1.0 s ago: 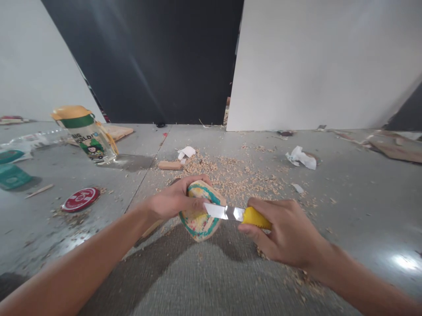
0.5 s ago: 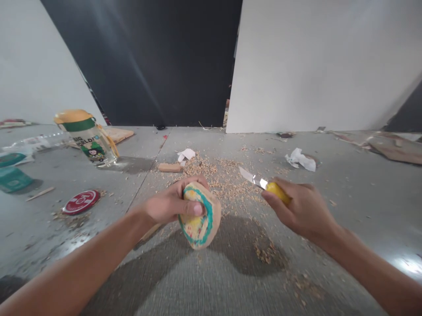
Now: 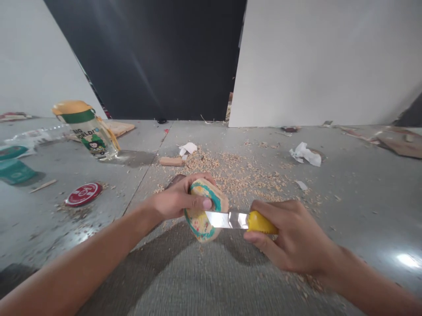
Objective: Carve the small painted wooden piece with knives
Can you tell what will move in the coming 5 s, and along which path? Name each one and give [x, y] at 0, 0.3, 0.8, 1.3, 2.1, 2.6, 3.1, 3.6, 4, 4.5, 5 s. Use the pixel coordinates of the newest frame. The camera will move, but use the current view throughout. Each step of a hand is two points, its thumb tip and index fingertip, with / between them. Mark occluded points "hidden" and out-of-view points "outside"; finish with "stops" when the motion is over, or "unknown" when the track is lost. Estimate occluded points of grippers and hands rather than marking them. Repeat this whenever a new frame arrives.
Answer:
small painted wooden piece: [206, 211] [205, 213] [209, 199] [213, 189] [211, 192] [210, 189] [205, 189] [210, 222] [191, 306] outside outside
yellow utility knife: [253, 221] [253, 221] [268, 187] [242, 179] [237, 211] [239, 208] [251, 189] [234, 212] [226, 264] [229, 297] [234, 302]
right hand: [242, 231]/[260, 230] [242, 232]/[262, 227] [258, 191]/[273, 205] [221, 189]/[233, 195] [233, 221]/[242, 218] [235, 218]/[245, 214] [245, 198]/[254, 199] [230, 223]/[232, 218] [235, 277]/[221, 253] [244, 308]/[220, 285] outside/[222, 296]

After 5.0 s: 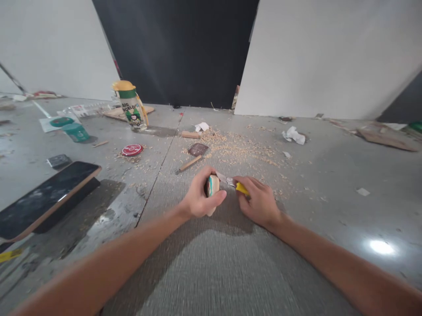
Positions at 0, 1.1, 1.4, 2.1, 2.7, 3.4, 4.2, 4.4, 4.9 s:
small painted wooden piece: [212, 186] [226, 199] [224, 200] [228, 202] [230, 205] [234, 205] [234, 205] [228, 202] [233, 203]
yellow utility knife: [238, 186] hidden hidden [298, 195] [250, 216] [255, 217] [256, 218] [252, 213] [255, 216]
left hand: [228, 195]/[220, 186] [240, 207]/[231, 198] [240, 209]/[231, 199] [245, 213]/[236, 199] [248, 230]/[237, 204] [255, 231]/[239, 206] [252, 232]/[238, 205] [248, 222]/[234, 200] [251, 229]/[235, 203]

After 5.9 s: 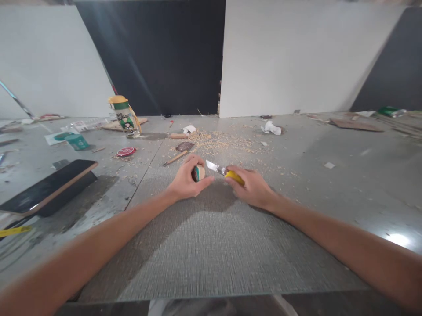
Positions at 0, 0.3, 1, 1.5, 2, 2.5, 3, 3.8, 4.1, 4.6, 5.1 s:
yellow utility knife: [228, 174] [225, 184] [225, 184] [230, 172] [222, 181] [221, 183] [223, 185] [224, 182] [224, 184] [226, 180] [234, 170]
left hand: [214, 178]/[205, 170] [222, 190]/[210, 175] [220, 187]/[208, 174] [215, 177]/[205, 171] [216, 188]/[207, 167] [215, 190]/[209, 163] [219, 191]/[214, 168] [219, 187]/[214, 166] [219, 192]/[214, 168] [221, 183]/[212, 167] [196, 177]/[199, 171]
right hand: [226, 180]/[223, 173] [223, 191]/[218, 184] [224, 189]/[219, 182] [227, 179]/[225, 173] [221, 187]/[217, 180] [220, 190]/[215, 181] [220, 191]/[218, 185] [221, 188]/[220, 183] [221, 192]/[217, 184] [223, 188]/[222, 181] [230, 173]/[232, 170]

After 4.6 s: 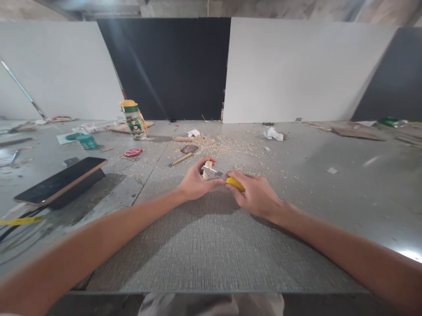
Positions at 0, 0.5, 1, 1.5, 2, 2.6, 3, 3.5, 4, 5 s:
small painted wooden piece: [208, 169] [204, 169] [193, 181] [199, 183] stops
yellow utility knife: [229, 180] [238, 170] [234, 181] [230, 187] [229, 187] [231, 185] [231, 185] [230, 185] [221, 191] [230, 184]
left hand: [225, 182]/[217, 167] [201, 176]/[203, 171] [191, 185]/[195, 179] [199, 185]/[203, 181] [206, 184]/[205, 183] stops
right hand: [227, 187]/[226, 181] [234, 173]/[236, 170] [234, 184]/[230, 185] [231, 189]/[227, 188] [228, 189]/[232, 193] [232, 186]/[235, 191] [231, 186]/[237, 192] [230, 186]/[237, 192] [223, 191]/[228, 194] [231, 185]/[237, 191]

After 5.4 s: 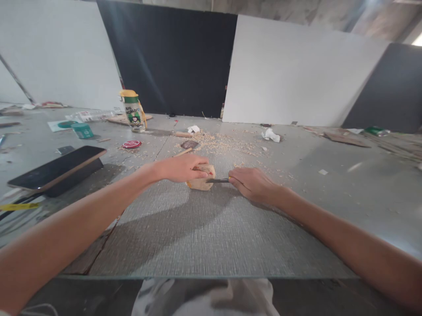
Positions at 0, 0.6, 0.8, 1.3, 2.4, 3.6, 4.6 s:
yellow utility knife: [229, 180] [219, 184] [220, 185] [230, 179] [231, 178] [234, 174] [227, 183]
right hand: [230, 180]/[236, 187] [220, 185]/[224, 187] [221, 184]/[225, 187] [231, 179]/[236, 184] [232, 178]/[239, 184] [235, 174]/[241, 181] [229, 182]/[234, 187]

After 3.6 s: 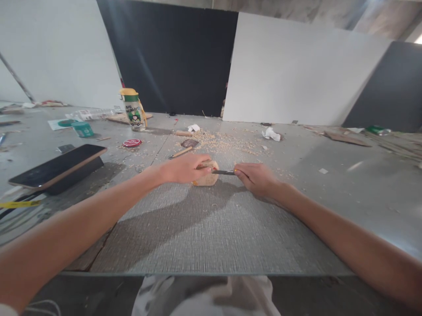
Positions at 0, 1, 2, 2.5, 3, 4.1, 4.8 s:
yellow utility knife: [234, 173] [227, 181] [224, 182] [235, 172] [222, 181] [259, 158] [259, 158]
thin wooden-handled carving knife: [181, 153] [181, 153] [181, 153] [181, 153] [181, 153] [181, 153] [231, 154]
left hand: [212, 170]/[205, 172] [212, 171]/[206, 174] [215, 167]/[206, 175] [215, 168]/[206, 174] [213, 168]/[205, 174] [208, 176]/[207, 175] [208, 168]/[213, 165]
right hand: [235, 173]/[241, 180] [229, 181]/[234, 185] [227, 181]/[232, 185] [236, 171]/[242, 178] [224, 182]/[227, 184] [192, 144]/[194, 146] [230, 159]/[227, 163]

